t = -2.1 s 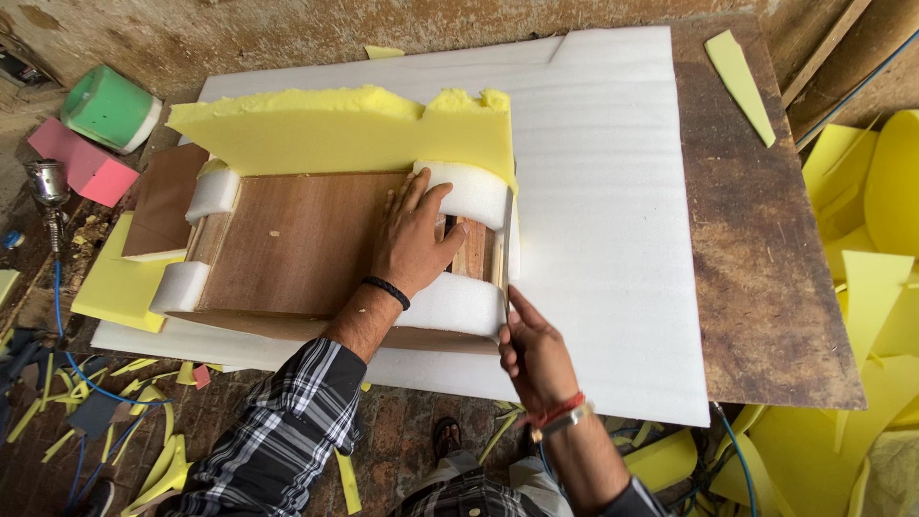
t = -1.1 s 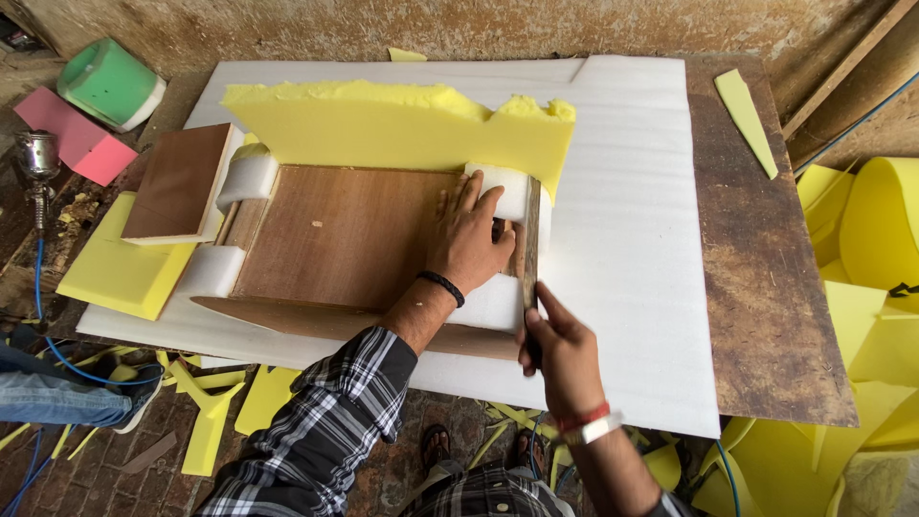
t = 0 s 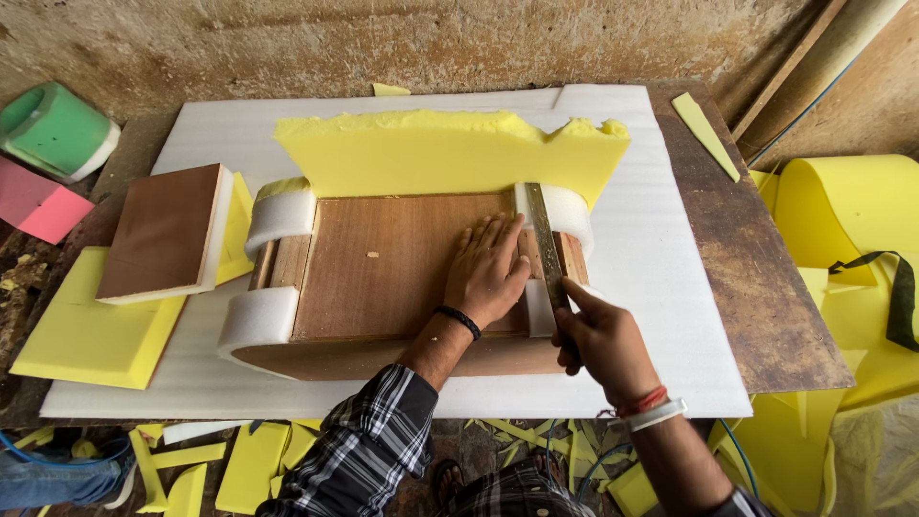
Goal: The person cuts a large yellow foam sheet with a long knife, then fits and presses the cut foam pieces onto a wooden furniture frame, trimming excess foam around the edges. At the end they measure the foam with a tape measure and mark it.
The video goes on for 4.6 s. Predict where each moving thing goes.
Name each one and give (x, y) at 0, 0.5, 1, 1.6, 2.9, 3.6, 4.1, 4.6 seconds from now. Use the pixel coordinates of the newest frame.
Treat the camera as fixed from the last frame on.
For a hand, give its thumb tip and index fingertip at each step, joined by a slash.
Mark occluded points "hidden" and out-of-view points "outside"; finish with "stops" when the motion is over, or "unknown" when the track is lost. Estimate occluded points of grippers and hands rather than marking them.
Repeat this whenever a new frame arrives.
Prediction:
long steel blade knife: (547, 251) (536, 231) (545, 266) (555, 257) (501, 256) (466, 267) (426, 248) (387, 278)
foam-padded wooden furniture frame: (409, 269) (407, 275) (429, 278) (427, 279) (395, 282) (392, 283) (399, 279) (400, 282)
large notched yellow foam offcut: (448, 155) (465, 151) (438, 147) (452, 154) (485, 163) (500, 168) (507, 169) (510, 167)
left hand: (525, 256)/(516, 212) (532, 256)/(529, 234) (547, 156)/(523, 116) (559, 155)/(536, 124) (442, 166)/(426, 121) (390, 186)/(378, 167) (401, 185)/(387, 174) (403, 182)/(390, 173)
right hand: (553, 290)/(553, 263) (545, 275)/(543, 253) (565, 327)/(567, 300) (577, 322)/(576, 291) (506, 315)/(513, 298) (466, 320)/(477, 296) (427, 297)/(436, 282) (389, 318)/(400, 293)

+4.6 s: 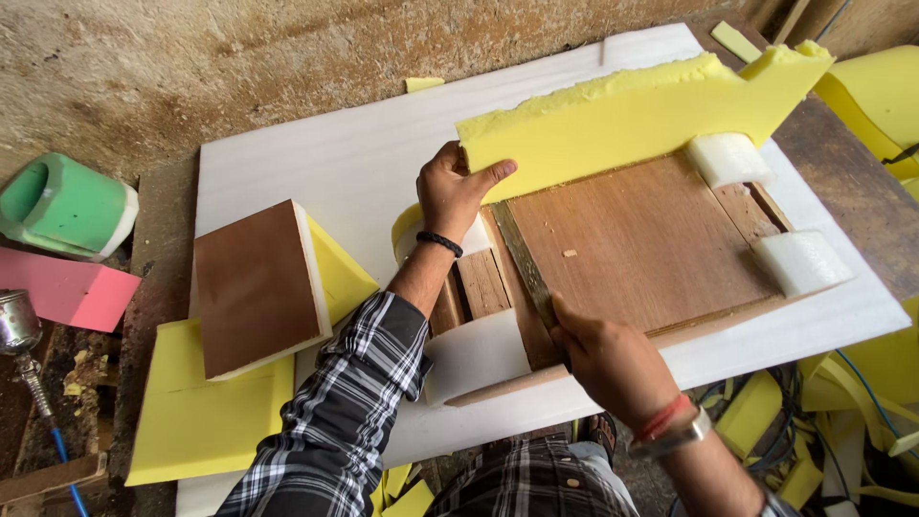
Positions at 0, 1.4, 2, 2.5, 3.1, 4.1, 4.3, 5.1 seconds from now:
long steel blade knife: (526, 266) (703, 177) (700, 189) (681, 146) (568, 95) (875, 249) outside outside
foam-padded wooden furniture frame: (603, 258) (570, 266) stops
large notched yellow foam offcut: (635, 118) outside (618, 53) (628, 33) (530, 80) (838, 340) outside outside
left hand: (510, 161)/(486, 156) (515, 60)/(484, 55) (537, 111)/(512, 105) (544, 98)/(518, 89) (473, 114)/(440, 105) (652, 348)/(624, 308) (789, 454)/(758, 408) outside
right hand: (545, 306)/(540, 278) (746, 266)/(737, 231) (726, 248)/(716, 214) (735, 238)/(724, 213) (622, 141)/(624, 140) (791, 350)/(763, 358) outside/(869, 445) outside

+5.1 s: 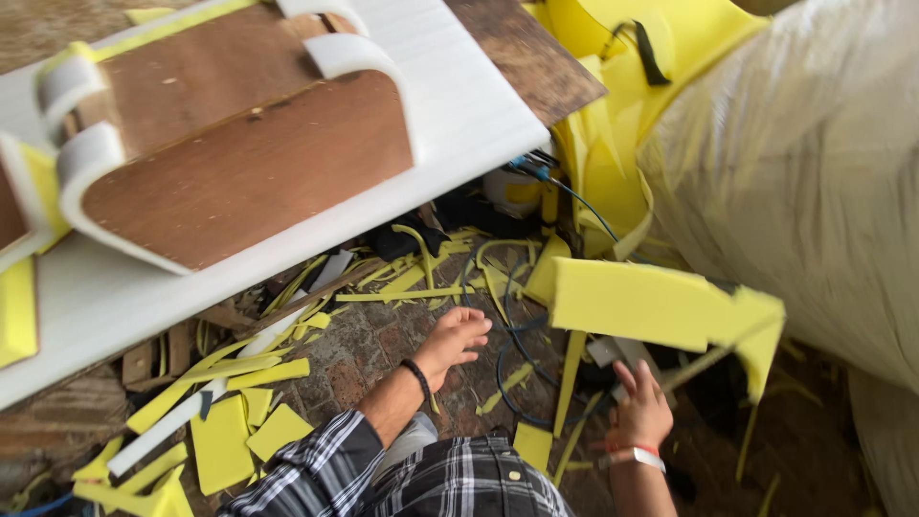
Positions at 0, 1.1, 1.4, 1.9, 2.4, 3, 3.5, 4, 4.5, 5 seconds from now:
long steel blade knife: (711, 359) outside outside outside (517, 152) (477, 154) (453, 134) (428, 107) (428, 119) (413, 90)
foam-padded wooden furniture frame: (230, 122) (262, 118) (262, 114) (252, 84) (302, 134) (281, 123) (281, 127) (269, 133) (271, 134) (262, 137)
small yellow foam scrap: hidden (304, 14) (304, 14) outside (403, 234) (332, 231) (323, 261) hidden hidden hidden
left hand: (487, 322)/(482, 319) (123, 144)/(111, 163) (110, 144)/(118, 173) (65, 150)/(89, 151) (126, 199)/(143, 188) (319, 213)/(325, 232) (318, 248)/(322, 252) (398, 107)/(383, 77) stops
right hand: (636, 364)/(630, 362) (363, 37)/(381, 46) (363, 36)/(373, 57) outside/(406, 14) (477, 200)/(468, 205) (487, 222)/(483, 219) (474, 198)/(465, 201) (451, 171)/(441, 176) (441, 168)/(430, 175) (433, 170)/(422, 178)

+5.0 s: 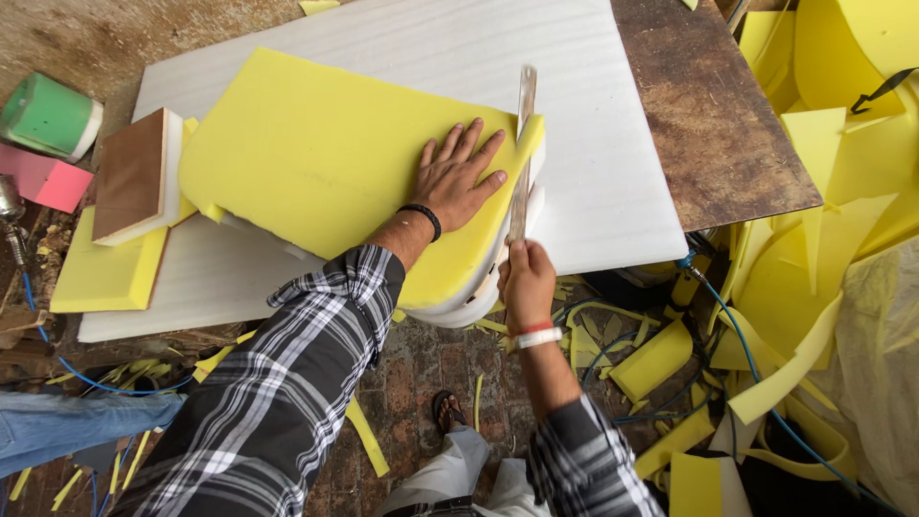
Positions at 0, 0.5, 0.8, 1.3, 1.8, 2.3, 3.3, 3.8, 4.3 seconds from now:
long steel blade knife: (523, 158) (504, 211) (495, 210) (516, 250) (570, 280) (545, 272) (568, 235) (497, 276) (496, 243)
foam-padded wooden furniture frame: (352, 172) (356, 174) (362, 175) (365, 174) (388, 172) (394, 165) (420, 166) (422, 170) (433, 178)
left hand: (502, 175)/(500, 133) (497, 151)/(467, 94) (445, 265)/(450, 184) (440, 310)/(456, 244) (530, 274)/(543, 197) (486, 239)/(505, 193) (500, 218)/(525, 179) (430, 243)/(456, 204) (367, 237)/(378, 193)
right hand: (516, 261)/(501, 266) (498, 318)/(486, 327) (493, 324)/(482, 335) (500, 357)/(492, 365) (561, 349)/(551, 356) (522, 351)/(511, 353) (502, 315)/(498, 311) (459, 322)/(456, 318) (444, 320)/(436, 323)

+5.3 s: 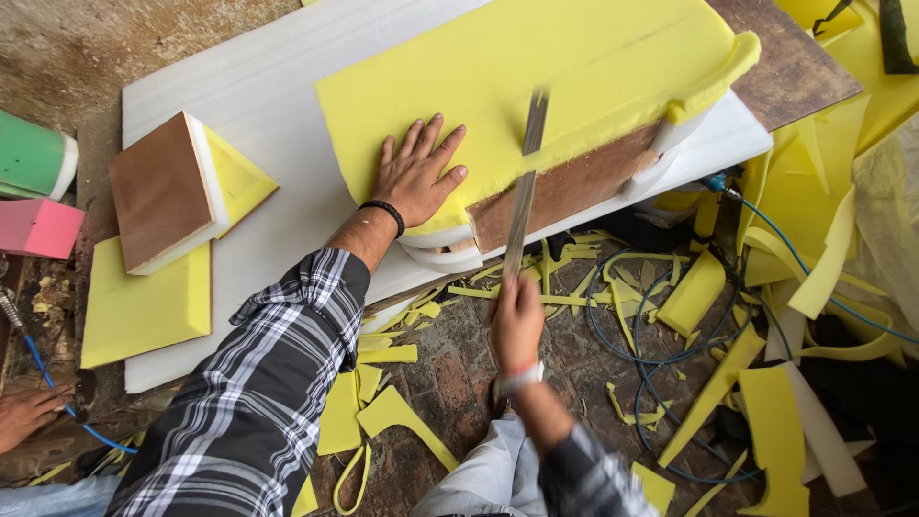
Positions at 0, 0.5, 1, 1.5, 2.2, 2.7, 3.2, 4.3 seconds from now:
long steel blade knife: (524, 184) (495, 242) (475, 205) (501, 182) (505, 209) (476, 199) (492, 262) (584, 148)
foam-padded wooden furniture frame: (524, 108) (535, 103) (534, 100) (546, 104) (544, 119) (540, 109) (538, 106) (481, 157)
left hand: (463, 169)/(461, 129) (463, 162)/(463, 128) (455, 154)/(448, 119) (477, 153)/(469, 116) (473, 160)/(459, 118) (445, 148)/(419, 102) (438, 136)/(429, 101) (399, 169)/(359, 153)
right hand: (508, 279)/(502, 288) (496, 305)/(489, 310) (484, 304)/(476, 309) (515, 291)/(506, 293) (526, 291)/(520, 291) (519, 300)/(510, 306) (529, 340)/(520, 344) (539, 247)/(540, 252)

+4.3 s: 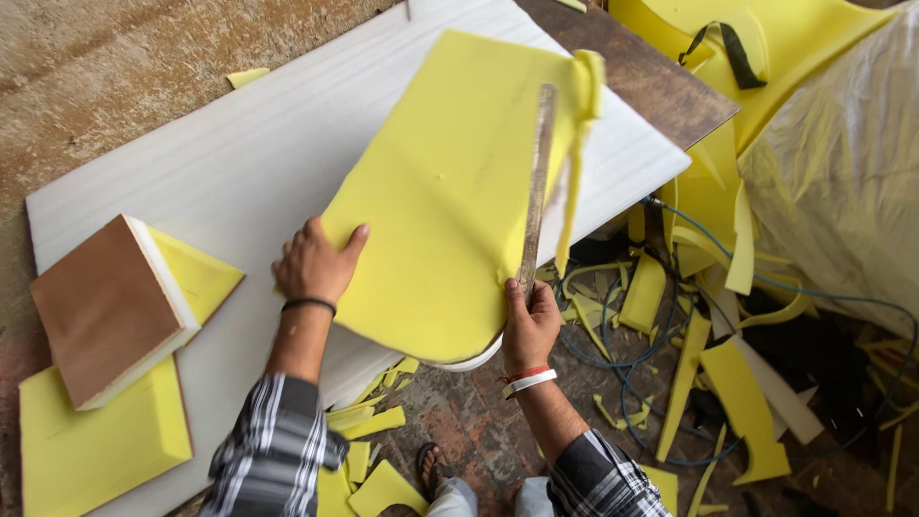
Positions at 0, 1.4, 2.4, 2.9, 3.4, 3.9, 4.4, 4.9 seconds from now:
long steel blade knife: (537, 187) (641, 253) (587, 207) (576, 251) (558, 322) (629, 309) (664, 278) (662, 272)
foam-padded wooden furniture frame: (445, 208) (466, 176) (472, 167) (470, 173) (483, 178) (533, 181) (533, 175) (539, 181)
left hand: (366, 232)/(319, 223) (576, 280)/(575, 212) (543, 242)/(535, 195) (541, 237)/(535, 193) (446, 321)/(458, 256) (551, 324)/(561, 277) (590, 265)/(600, 218) (598, 262)/(608, 216)
right hand: (516, 281)/(517, 286) (652, 326)/(641, 326) (611, 291)/(599, 300) (586, 342)/(576, 352) (555, 383)/(548, 386) (593, 376)/(583, 377) (618, 350)/(604, 354) (592, 355)/(578, 359)

